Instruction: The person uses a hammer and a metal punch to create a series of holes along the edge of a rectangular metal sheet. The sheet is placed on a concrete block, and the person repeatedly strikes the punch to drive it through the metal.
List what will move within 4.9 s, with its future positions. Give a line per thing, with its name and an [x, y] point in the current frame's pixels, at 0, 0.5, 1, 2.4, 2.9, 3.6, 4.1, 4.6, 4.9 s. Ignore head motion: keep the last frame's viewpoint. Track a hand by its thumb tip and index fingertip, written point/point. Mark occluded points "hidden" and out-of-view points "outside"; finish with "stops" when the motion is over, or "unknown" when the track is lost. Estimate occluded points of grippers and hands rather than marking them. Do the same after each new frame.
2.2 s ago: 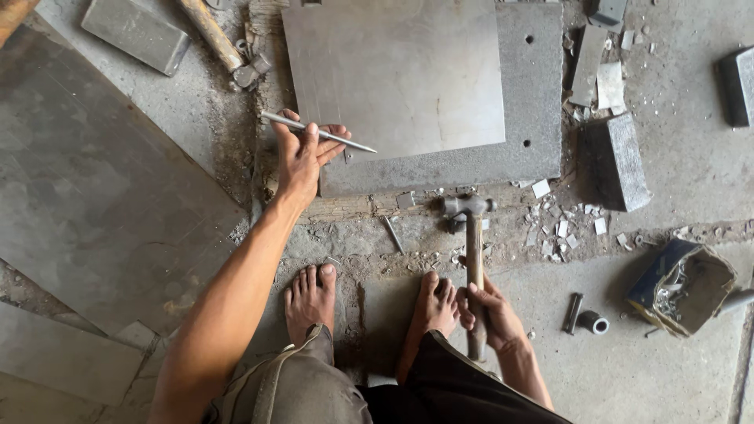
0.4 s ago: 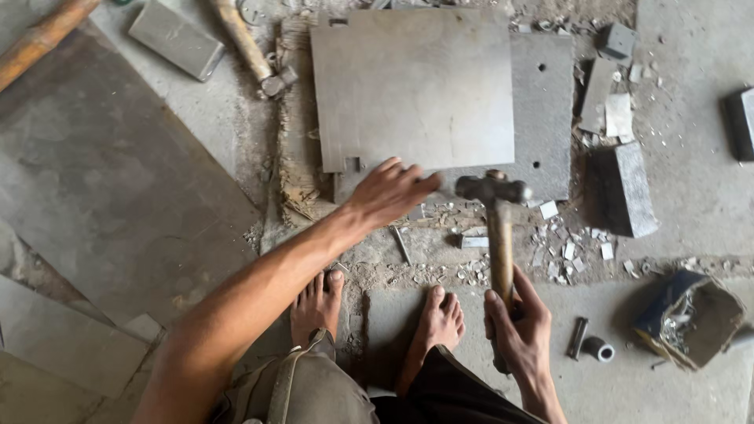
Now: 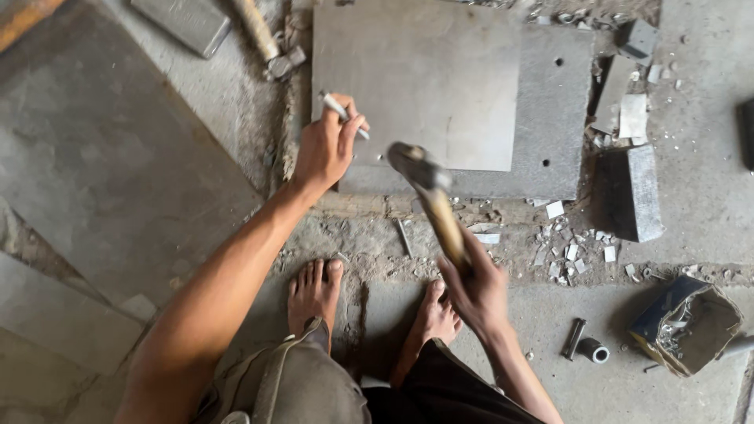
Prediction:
ball-peen hammer with wooden handle: [442, 217] [433, 209] [415, 187] [449, 240] [452, 238] [528, 258] [531, 212] [487, 230] [504, 245]
slim steel punch: [345, 115] [363, 116] [351, 114] [295, 136] [308, 123] [349, 130] [416, 156] [413, 153] [411, 176]
left hand: [355, 113]/[355, 115] [373, 118]/[370, 117] [365, 116]/[363, 114] [317, 136]/[315, 148] [307, 116]/[301, 103] [348, 120]/[340, 107] [421, 157]/[427, 152] [419, 151]/[426, 144] [433, 181]/[450, 185]
right hand: [444, 262]/[461, 227] [432, 235]/[446, 208] [425, 233]/[436, 210] [445, 273]/[460, 252] [446, 273]/[461, 251] [502, 303]/[512, 275] [515, 278]/[526, 239] [498, 285]/[514, 246] [497, 294]/[516, 263]

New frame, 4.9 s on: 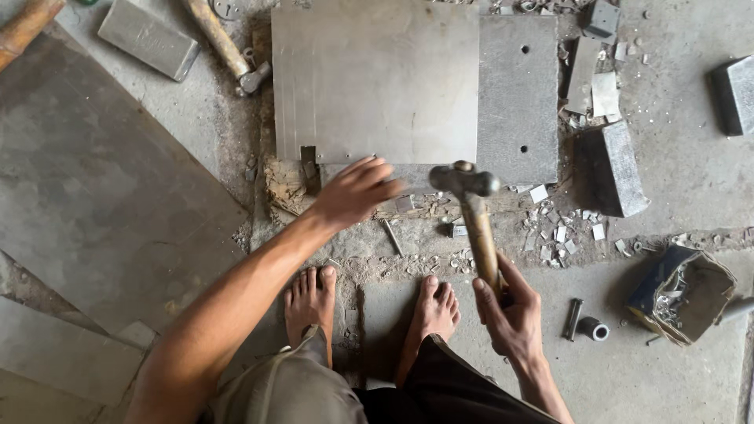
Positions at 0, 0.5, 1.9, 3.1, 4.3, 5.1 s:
ball-peen hammer with wooden handle: [478, 236] [414, 196] [443, 260] [445, 279] [679, 325] [476, 221]
slim steel punch: [379, 179] [359, 124] [266, 170] [226, 169] [399, 159] [384, 134]
notched rectangular metal sheet: [376, 81] [376, 81] [376, 88] [351, 89] [340, 108] [340, 108]
left hand: [401, 182]/[417, 184] [363, 128]/[363, 130] [280, 169]/[275, 164] [241, 152]/[241, 152] [399, 155]/[399, 155] [391, 146]/[390, 148]
right hand: [477, 284]/[493, 252] [424, 235]/[437, 210] [440, 283]/[435, 277] [429, 198]/[446, 163] [552, 318]/[551, 313] [474, 290]/[497, 238]

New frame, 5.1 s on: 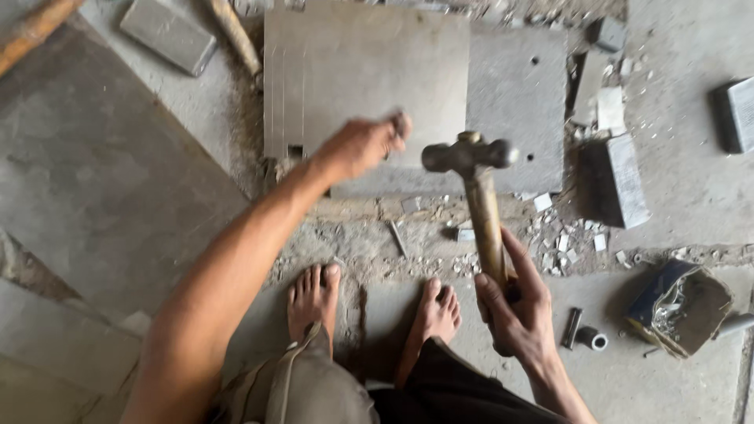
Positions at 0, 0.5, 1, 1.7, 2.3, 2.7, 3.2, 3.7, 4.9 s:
ball-peen hammer with wooden handle: [484, 218] [519, 244] [443, 220] [432, 214] [458, 255] [458, 260] [459, 257] [459, 257] [571, 264]
slim steel punch: [395, 130] [434, 179] [362, 139] [359, 139] [253, 163] [186, 103] [296, 139] [291, 153] [387, 142]
notched rectangular metal sheet: [365, 85] [365, 85] [365, 85] [365, 85] [367, 93] [339, 57] [335, 57] [328, 63] [326, 72]
left hand: [401, 142]/[399, 144] [421, 179]/[440, 177] [370, 136]/[369, 138] [367, 135]/[365, 135] [280, 171]/[272, 161] [207, 86]/[194, 90] [317, 120]/[307, 122] [315, 132]/[309, 130] [387, 142]/[386, 148]
right hand: [480, 285]/[504, 235] [500, 298]/[531, 258] [445, 264]/[466, 231] [433, 253]/[448, 221] [448, 290]/[471, 262] [450, 292]/[472, 262] [448, 291]/[472, 263] [449, 292]/[473, 263] [536, 326]/[537, 308]

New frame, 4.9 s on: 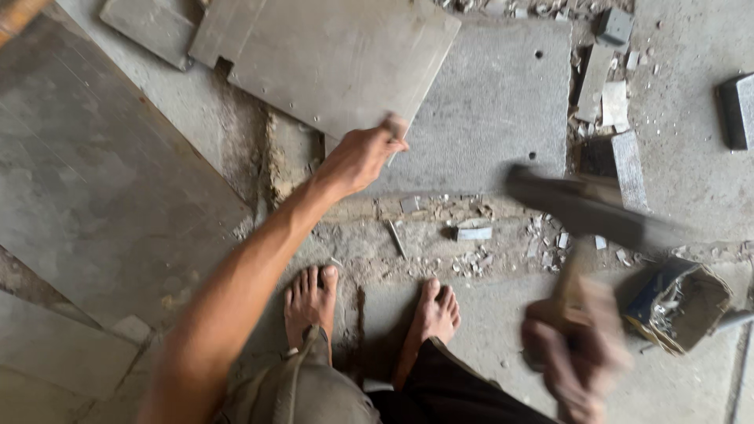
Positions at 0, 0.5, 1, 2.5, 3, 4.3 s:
ball-peen hammer with wooden handle: [577, 261] [638, 269] [485, 223] [458, 239] [459, 244] [456, 245]
slim steel punch: [391, 135] [404, 157] [374, 165] [293, 132] [253, 58] [300, 103]
notched rectangular metal sheet: [329, 55] [329, 55] [329, 55] [335, 66] [389, 62] [395, 54]
left hand: [392, 135]/[390, 141] [406, 157]/[407, 159] [373, 154]/[388, 162] [319, 133]/[289, 131] [280, 69]/[259, 55] [325, 105]/[320, 105]
right hand: [540, 324]/[542, 305] [576, 318]/[628, 270] [489, 285]/[509, 236] [453, 280]/[473, 248] stops

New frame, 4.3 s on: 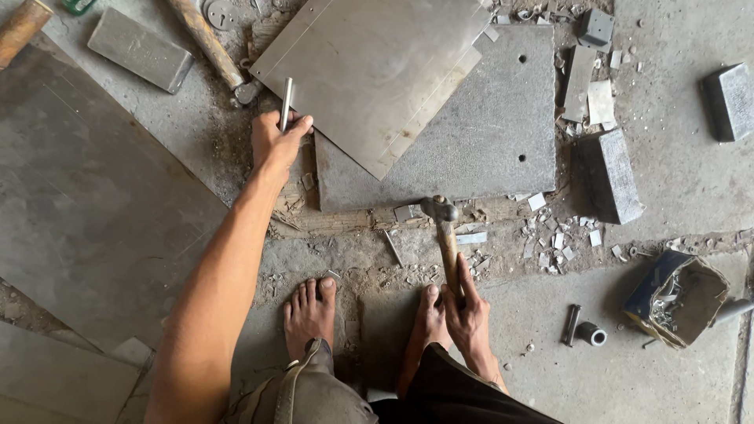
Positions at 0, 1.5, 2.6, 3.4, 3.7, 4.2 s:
ball-peen hammer with wooden handle: [448, 250] [532, 254] [470, 243] [450, 245] [449, 232] [464, 248]
slim steel punch: [285, 118] [327, 142] [367, 187] [363, 131] [327, 130] [297, 134]
notched rectangular metal sheet: [375, 67] [379, 77] [379, 77] [379, 77] [379, 77] [379, 85]
left hand: [310, 118]/[305, 119] [338, 136]/[331, 116] [381, 190]/[387, 178] [370, 137]/[367, 135] [345, 137]/[341, 132] [318, 126]/[292, 134]
right hand: [446, 288]/[462, 257] [506, 308]/[511, 282] [474, 295]/[491, 248] [449, 284]/[469, 257] [447, 271]/[463, 239] [457, 289]/[478, 259]

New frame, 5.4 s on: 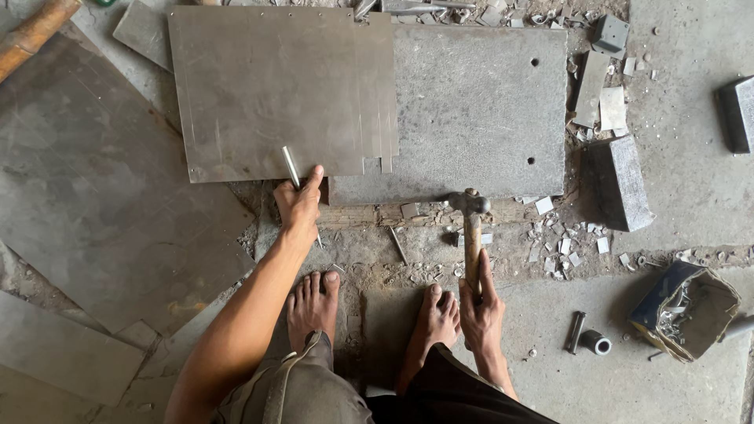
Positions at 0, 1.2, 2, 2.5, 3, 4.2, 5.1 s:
ball-peen hammer with wooden handle: [472, 245] [475, 254] [634, 286] [484, 234] [498, 247] [461, 231] [462, 236]
slim steel punch: [300, 194] [336, 140] [412, 157] [375, 144] [377, 128] [326, 181] [400, 164]
notched rectangular metal sheet: [285, 93] [305, 87] stops
left hand: [320, 168]/[316, 183] [334, 134]/[322, 122] [406, 157]/[410, 160] [388, 149]/[395, 141] [381, 124]/[390, 126] [335, 173]/[334, 171] [403, 162]/[408, 169]
right hand: [464, 282]/[485, 255] [470, 291]/[492, 254] [543, 318]/[553, 277] [490, 299]/[510, 253] [490, 288]/[515, 255] [457, 274]/[475, 246] [458, 279]/[478, 247]

